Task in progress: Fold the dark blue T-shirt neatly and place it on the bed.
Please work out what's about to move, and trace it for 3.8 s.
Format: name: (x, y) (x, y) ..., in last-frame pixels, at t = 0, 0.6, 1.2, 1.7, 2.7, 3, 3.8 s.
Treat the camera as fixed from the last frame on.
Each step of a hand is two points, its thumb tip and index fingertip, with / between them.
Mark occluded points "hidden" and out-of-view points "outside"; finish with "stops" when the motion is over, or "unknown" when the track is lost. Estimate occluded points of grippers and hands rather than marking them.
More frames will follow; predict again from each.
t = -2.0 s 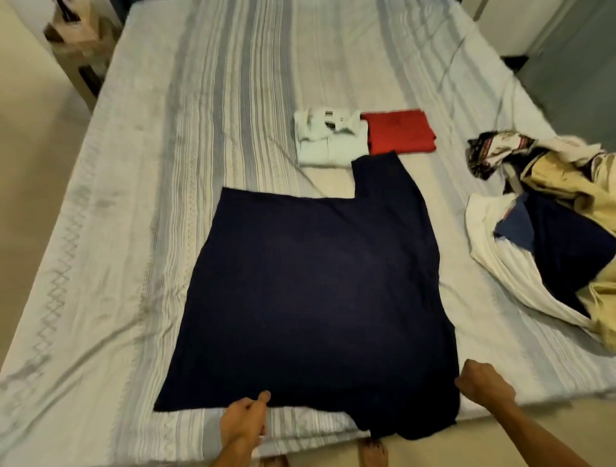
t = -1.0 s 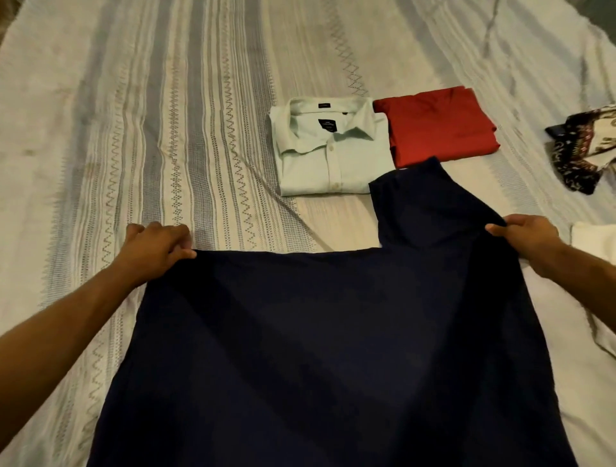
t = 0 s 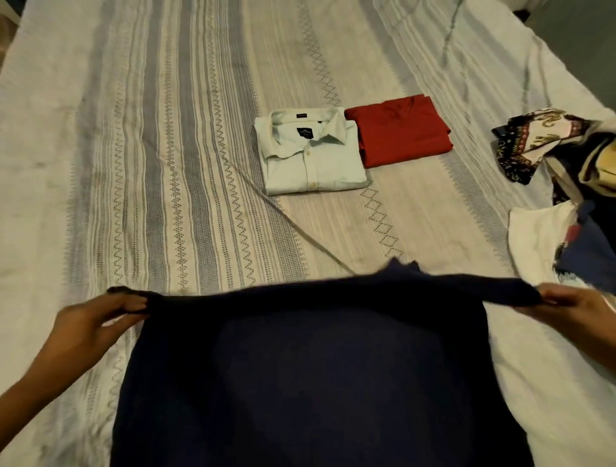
dark blue printed T-shirt: (322, 376) (325, 419) (327, 425) (326, 438) (319, 431) (325, 421) (310, 420)
left hand: (143, 329)/(143, 316) (148, 367)/(152, 357) (160, 378)/(165, 363) (142, 393)/(142, 389) (161, 319)/(159, 318) (152, 315)/(151, 316) (377, 354)/(374, 345)
right hand: (517, 324)/(515, 313) (482, 340)/(486, 346) (485, 375)/(486, 370) (502, 385)/(496, 384) (460, 314)/(464, 314) (468, 312)/(478, 303) (413, 362)/(412, 351)

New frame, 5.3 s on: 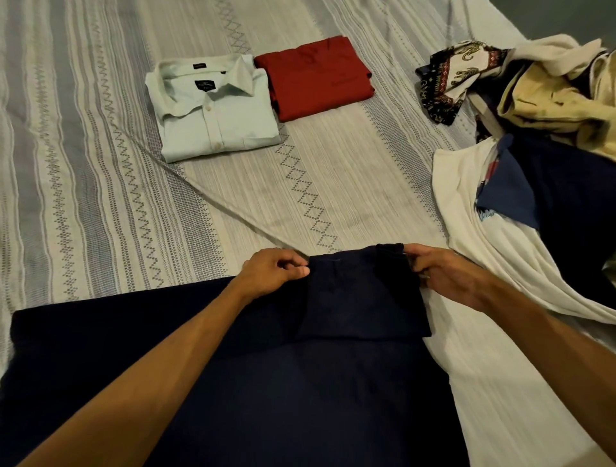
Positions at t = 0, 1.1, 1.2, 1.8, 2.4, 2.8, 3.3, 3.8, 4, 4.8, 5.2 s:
dark blue printed T-shirt: (241, 376) (236, 428) (234, 434) outside (203, 458) (237, 382) (243, 388) (237, 376) (237, 369) (229, 373) (227, 370)
left hand: (310, 271)/(308, 267) (154, 408)/(115, 384) (127, 451)/(77, 432) outside outside (34, 451)/(14, 431) (85, 422)/(93, 411) (167, 417)/(169, 376) (264, 395)/(266, 355) (275, 369)/(262, 354) (107, 437)/(84, 415)
right hand: (413, 271)/(387, 253) (428, 382)/(444, 377) (433, 409)/(450, 402) outside (486, 437)/(471, 436) (414, 380)/(412, 367) (421, 365)/(413, 351) (410, 359)/(409, 342) (412, 366)/(408, 346) (413, 370)/(421, 357) (415, 423)/(427, 428)

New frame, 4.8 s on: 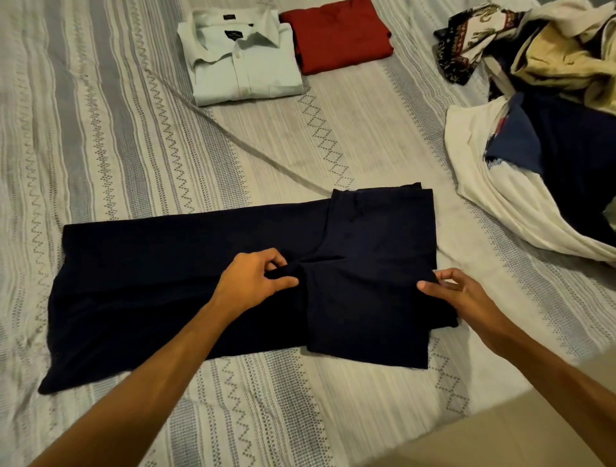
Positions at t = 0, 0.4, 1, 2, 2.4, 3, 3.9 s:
dark blue printed T-shirt: (255, 284) (252, 284) (242, 285) (247, 282) (261, 277) (252, 283) (204, 279)
left hand: (296, 282)/(284, 271) (148, 330)/(129, 308) (329, 276)/(316, 284) (329, 300)/(314, 281) (255, 305)/(251, 300) (65, 338)/(41, 326) (51, 285)/(51, 288)
right hand: (421, 286)/(427, 280) (420, 328)/(430, 334) (410, 287)/(421, 295) (425, 283)/(428, 283) (361, 294)/(365, 257) (187, 379)/(185, 335) (145, 292)/(153, 286)

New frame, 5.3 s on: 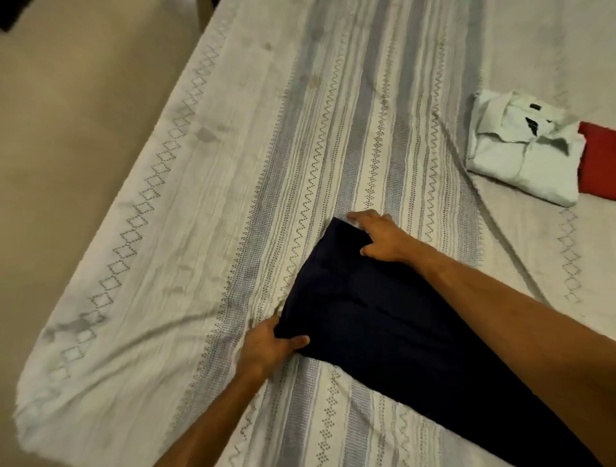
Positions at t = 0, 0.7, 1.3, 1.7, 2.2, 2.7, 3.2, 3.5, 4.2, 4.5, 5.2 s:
dark blue printed T-shirt: (424, 356) (481, 362) (585, 420) (563, 409) (552, 403) (555, 405) (562, 407) (564, 410) (559, 407) (549, 391) outside
left hand: (311, 338)/(296, 321) (316, 323)/(302, 316) (464, 434)/(471, 415) (478, 435)/(478, 417) (486, 436)/(488, 419) (501, 445)/(493, 426) (494, 449)/(491, 432) (511, 458)/(497, 439) (466, 417)/(437, 403) (436, 374)/(398, 367) outside/(614, 460)
right hand: (365, 252)/(351, 217) (361, 248)/(364, 244) (512, 284)/(508, 302) (498, 314)/(494, 307) (507, 311)/(502, 307) (521, 321)/(515, 314) (530, 321)/(522, 312) (534, 325)/(531, 319) (501, 306)/(493, 271) (461, 295)/(431, 263) (602, 315)/(598, 307)

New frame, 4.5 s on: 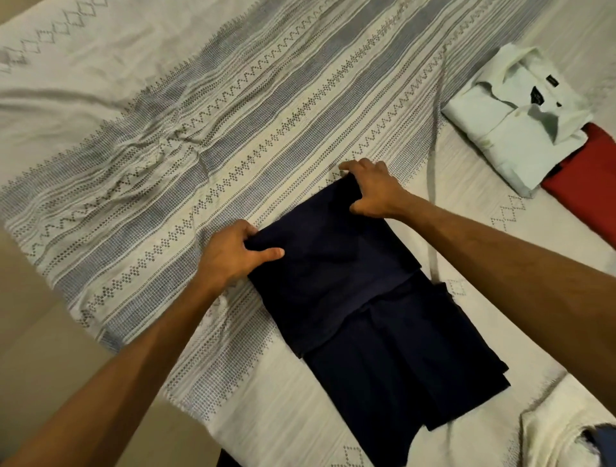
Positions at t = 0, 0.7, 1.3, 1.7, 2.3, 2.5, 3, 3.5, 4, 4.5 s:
dark blue printed T-shirt: (375, 313) (422, 371) (409, 364) (392, 359) (414, 374) (413, 371) (455, 244) (391, 275) (396, 282) (470, 275)
left hand: (283, 251)/(257, 236) (351, 355)/(358, 338) outside/(413, 457) outside/(402, 453) (361, 383)/(329, 371) (366, 384)/(345, 366) (404, 283)/(385, 259) (313, 343)/(338, 319) (359, 285)/(338, 270) (494, 260)/(459, 210)
right hand: (356, 209)/(346, 170) (458, 254)/(457, 241) (520, 360)/(503, 343) (490, 372)/(477, 350) (447, 321)/(449, 290) (441, 324)/(431, 298) (527, 251)/(532, 219) (462, 362)/(451, 339) (453, 290)/(456, 283) (544, 289)/(550, 272)

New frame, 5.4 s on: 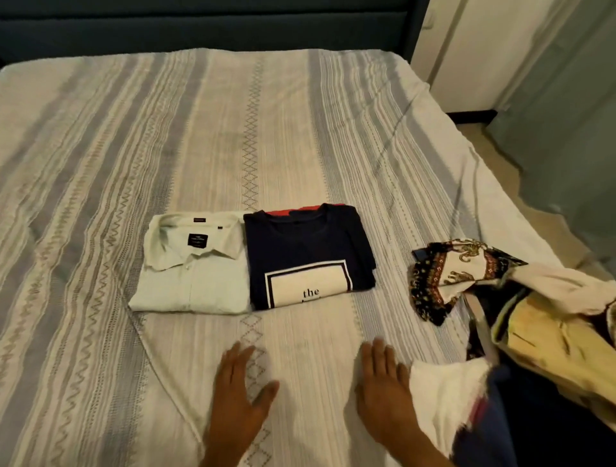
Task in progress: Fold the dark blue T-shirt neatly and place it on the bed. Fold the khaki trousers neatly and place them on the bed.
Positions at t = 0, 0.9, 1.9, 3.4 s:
plain navy garment: (558, 424) (558, 424) outside outside
khaki trousers: (563, 347) (563, 347) (563, 347) outside
left hand: (279, 381)/(253, 349) outside outside outside
right hand: (364, 382)/(372, 345) outside outside outside

